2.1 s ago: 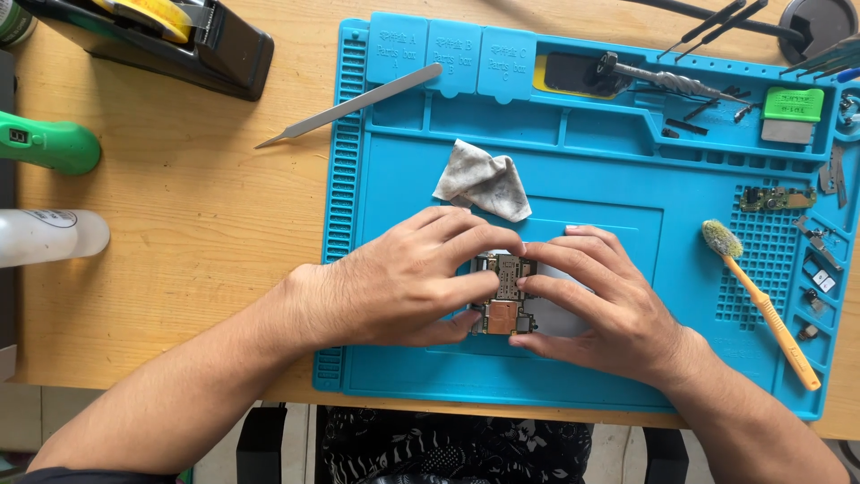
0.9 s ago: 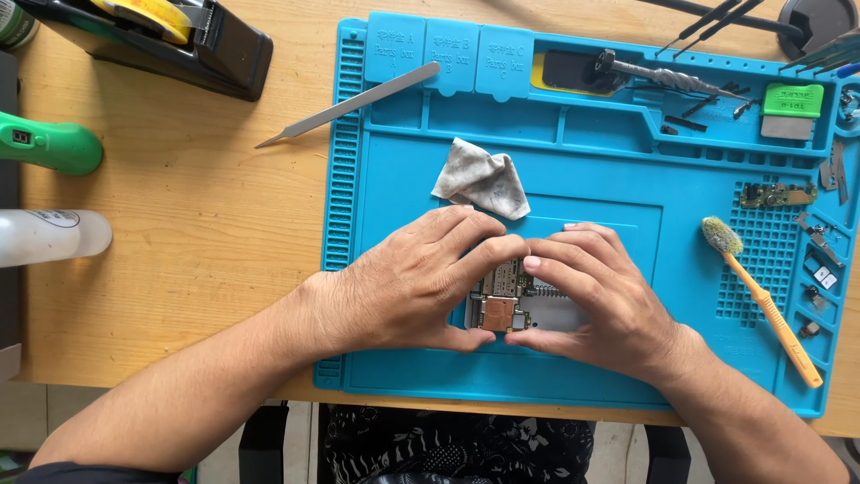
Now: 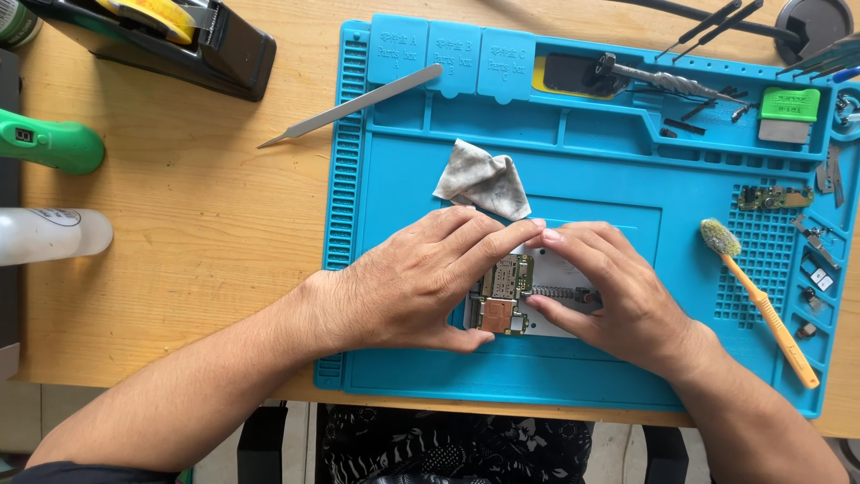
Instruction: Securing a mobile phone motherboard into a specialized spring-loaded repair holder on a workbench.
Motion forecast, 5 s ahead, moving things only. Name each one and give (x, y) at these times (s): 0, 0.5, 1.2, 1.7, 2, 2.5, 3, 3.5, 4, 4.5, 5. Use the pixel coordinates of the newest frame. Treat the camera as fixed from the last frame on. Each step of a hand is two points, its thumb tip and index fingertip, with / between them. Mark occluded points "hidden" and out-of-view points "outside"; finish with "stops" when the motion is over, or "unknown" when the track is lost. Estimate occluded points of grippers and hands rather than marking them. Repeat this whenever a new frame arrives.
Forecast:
phone motherboard with copper shield: (501, 293) (502, 292) (504, 293) (507, 291) (521, 288) (525, 285) (523, 292) (516, 283) (515, 298) (518, 294) (534, 284)
left hand: (493, 329)/(536, 224) (495, 324)/(538, 224) (494, 328)/(542, 224) (501, 323)/(548, 231) (521, 337)/(548, 237) (512, 292)/(496, 285) (506, 297)/(503, 299) (494, 273)/(483, 277) (492, 274)/(496, 291) (499, 275)/(500, 288) (479, 265)/(513, 228)
right hand: (529, 302)/(544, 235) (547, 304)/(566, 236) (526, 302)/(544, 279) (537, 295)/(561, 281) (540, 297)/(555, 266) (527, 326)/(541, 289) (516, 335)/(558, 253) (517, 338)/(578, 258) (521, 323)/(546, 264) (521, 321)/(548, 253) (540, 320)/(557, 248)

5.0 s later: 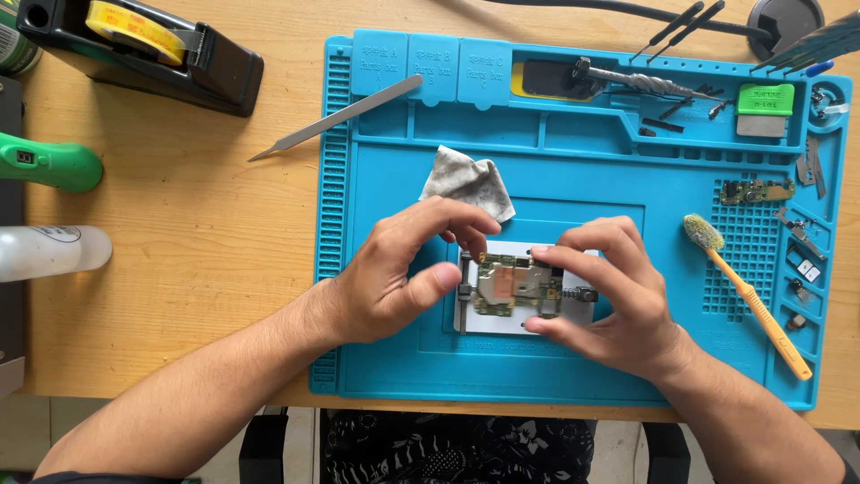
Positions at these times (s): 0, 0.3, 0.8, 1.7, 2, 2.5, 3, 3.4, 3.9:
phone motherboard with copper shield: (519, 285) (526, 283) (522, 277) (513, 243) (514, 243) (507, 261) (493, 307) stops
left hand: (457, 267)/(493, 231) (496, 285)/(504, 265) (487, 271)/(492, 264) (491, 269)/(478, 202) (493, 270)/(483, 204) (491, 286)/(481, 229) (480, 327)/(460, 270) stops
right hand: (527, 321)/(540, 249) (569, 297)/(538, 301) (536, 325)/(540, 284) (527, 305)/(561, 275) (511, 297)/(512, 283) (531, 324)/(547, 217) (515, 328)/(515, 274) (513, 323)/(513, 274) (509, 323)/(514, 274)

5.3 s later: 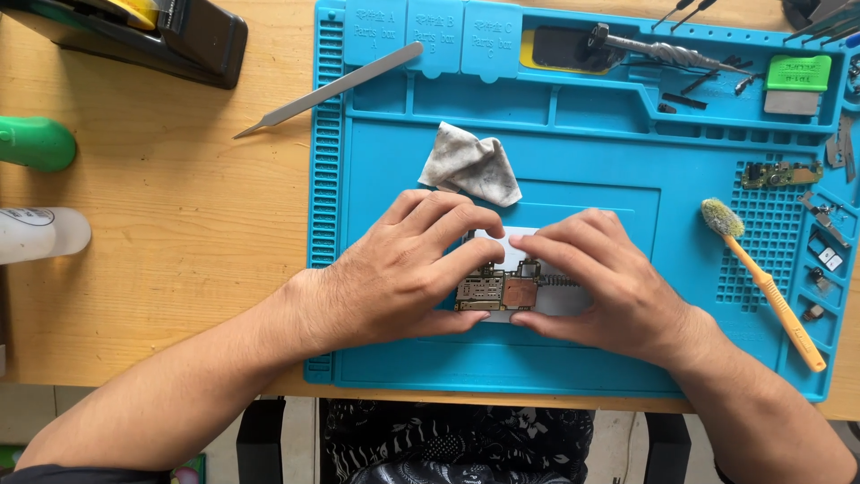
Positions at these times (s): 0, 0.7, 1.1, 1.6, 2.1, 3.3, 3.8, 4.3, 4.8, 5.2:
phone motherboard with copper shield: (497, 290) (499, 299) (487, 251) (531, 246) (527, 260) (512, 281) (511, 291) stops
left hand: (492, 308)/(491, 252) (489, 318)/(480, 266) (487, 275)/(470, 220) (483, 320)/(457, 270) (477, 282)/(466, 276) (484, 317)/(463, 303) (497, 314)/(498, 260) (494, 317)/(502, 263) (496, 317)/(505, 262) (490, 313)/(497, 262)
right hand: (513, 315)/(516, 240) (629, 231)/(595, 202) (522, 310)/(551, 226) (533, 265)/(542, 225) (530, 276)/(529, 243) (515, 297)/(514, 262) (520, 306)/(517, 240) (534, 286)/(538, 264) stops

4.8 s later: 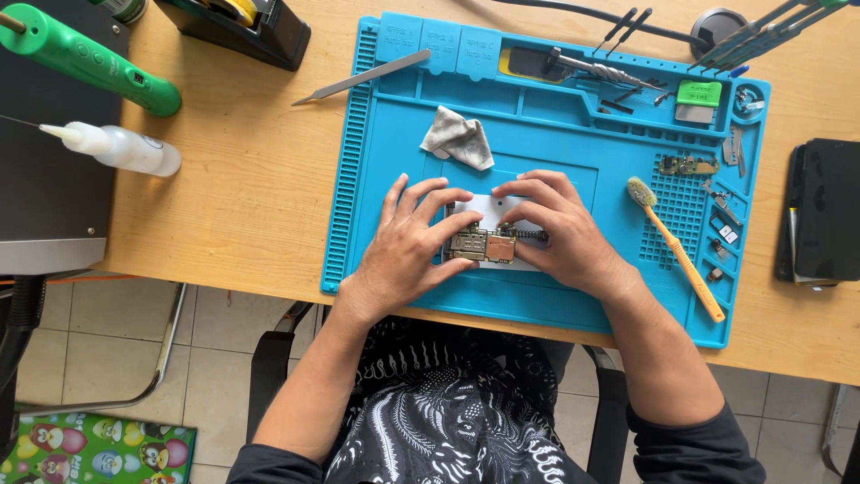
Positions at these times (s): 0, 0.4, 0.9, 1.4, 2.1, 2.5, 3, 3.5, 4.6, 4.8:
phone motherboard with copper shield: (482, 246) (482, 243) (481, 245) (488, 247) (517, 212) (496, 219) (476, 212) (485, 212) (491, 214) (492, 214)
left hand: (471, 263)/(480, 217) (467, 261)/(474, 217) (462, 263)/(473, 221) (476, 267)/(482, 220) (462, 246)/(465, 157) (489, 257)/(484, 173) (468, 248)/(470, 177) (479, 247)/(480, 177) (446, 252)/(445, 246) (448, 244)/(446, 240)
right hand: (504, 241)/(507, 225) (501, 241)/(508, 227) (508, 242)/(512, 231) (510, 240)/(507, 226) (516, 241)/(530, 207) (497, 243)/(511, 230) (510, 239)/(505, 227) (523, 236)/(512, 204) (492, 246)/(498, 179) (493, 248)/(498, 179)

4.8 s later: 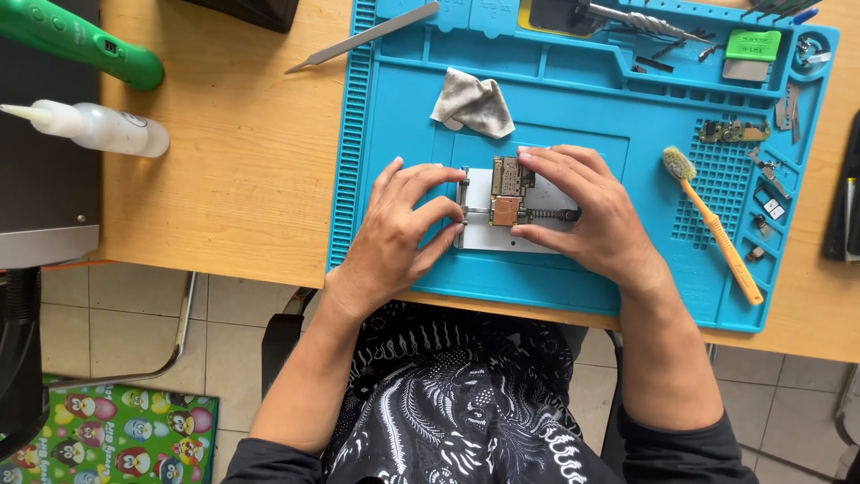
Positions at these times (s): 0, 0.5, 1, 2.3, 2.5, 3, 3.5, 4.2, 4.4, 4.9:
phone motherboard with copper shield: (509, 192) (507, 191) (508, 193) (486, 192) (488, 193) (485, 196) (485, 194) (484, 193) (486, 192) (512, 172)
silver spring-loaded board holder: (519, 211) (517, 210) (519, 211) (511, 212) (513, 215) (510, 217) (507, 214) (507, 215) (508, 213) (535, 187)
left hand: (462, 226)/(459, 222) (472, 254)/(473, 193) (496, 229)/(509, 151) (483, 229)/(490, 149) (484, 231)/(490, 151) (484, 231)/(486, 154) (447, 211)/(457, 188) (454, 197)/(450, 199) (459, 195)/(459, 197) (481, 172)/(472, 181)
right hand: (510, 230)/(517, 153) (509, 227)/(516, 154) (512, 234)/(524, 157) (554, 219)/(533, 207) (550, 220)/(541, 187) (505, 236)/(500, 165) (491, 232)/(489, 160) (493, 229)/(490, 164) (494, 228)/(493, 162) (515, 208)/(511, 139)

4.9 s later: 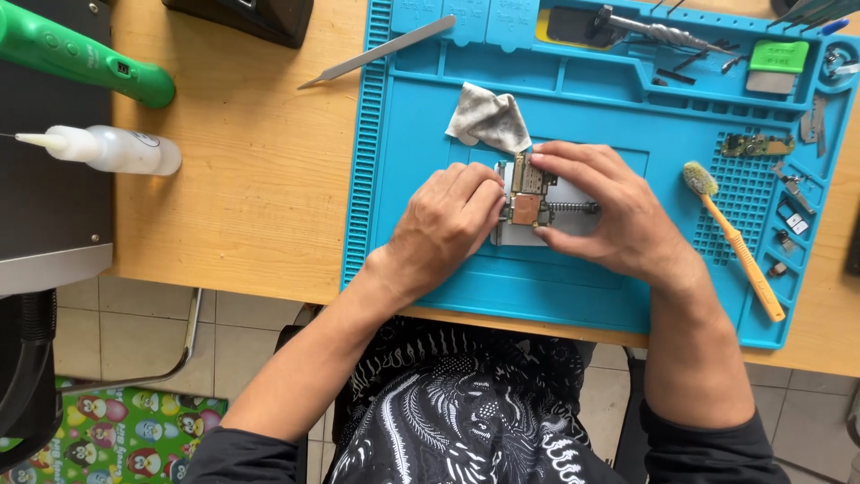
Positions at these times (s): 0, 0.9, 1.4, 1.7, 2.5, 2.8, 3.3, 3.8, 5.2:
left hand: (498, 191)/(489, 201) (502, 195)/(499, 195) (499, 190)/(495, 192) (499, 188)/(497, 190) (521, 237)/(533, 145) (519, 225)/(534, 140) (517, 225)/(527, 147) (517, 227)/(525, 148) (510, 231)/(516, 175)
right hand: (532, 227)/(529, 159) (536, 222)/(528, 158) (530, 227)/(526, 161) (531, 226)/(526, 161) (533, 229)/(532, 155) (535, 228)/(537, 146) (603, 216)/(614, 204) (603, 213)/(596, 203) (597, 217)/(586, 209)

